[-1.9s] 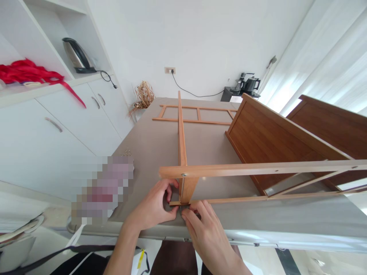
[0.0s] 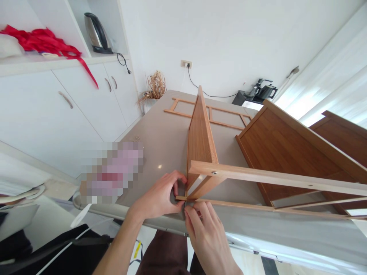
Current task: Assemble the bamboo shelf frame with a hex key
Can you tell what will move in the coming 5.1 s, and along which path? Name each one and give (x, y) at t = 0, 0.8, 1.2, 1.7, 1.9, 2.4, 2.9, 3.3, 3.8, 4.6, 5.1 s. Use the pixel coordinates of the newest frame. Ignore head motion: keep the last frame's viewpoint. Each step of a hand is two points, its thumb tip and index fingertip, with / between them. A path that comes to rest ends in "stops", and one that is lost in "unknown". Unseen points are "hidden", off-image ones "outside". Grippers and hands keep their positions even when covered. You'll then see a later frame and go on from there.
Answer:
right hand: (193, 213)/(186, 216) (195, 212)/(190, 214) (195, 215)/(188, 217) (197, 214)/(189, 212) (198, 214)/(190, 213) (197, 213)/(189, 212) (195, 211)/(190, 212) (199, 214)/(190, 212) (200, 214)/(189, 211) unknown

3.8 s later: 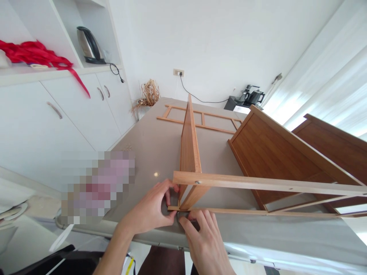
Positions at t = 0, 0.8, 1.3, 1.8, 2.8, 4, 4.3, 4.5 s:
small metal hex key: (182, 212) hidden hidden (184, 222) (183, 214) (178, 226) (181, 217) (182, 215)

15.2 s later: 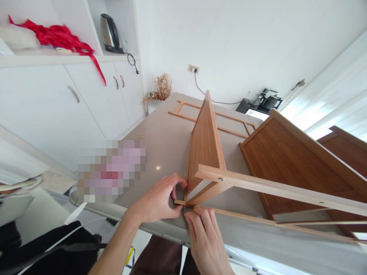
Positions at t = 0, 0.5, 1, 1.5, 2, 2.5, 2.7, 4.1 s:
small metal hex key: (188, 208) (188, 208) (190, 208) (185, 220) (190, 209) (189, 207) (188, 207) (187, 214)

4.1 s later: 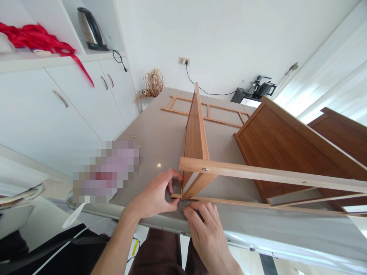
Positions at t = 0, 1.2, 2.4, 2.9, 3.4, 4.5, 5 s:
right hand: (194, 214)/(184, 213) (194, 211)/(183, 207) (191, 210)/(184, 207) (188, 209)/(185, 212) (191, 211)/(185, 213) stops

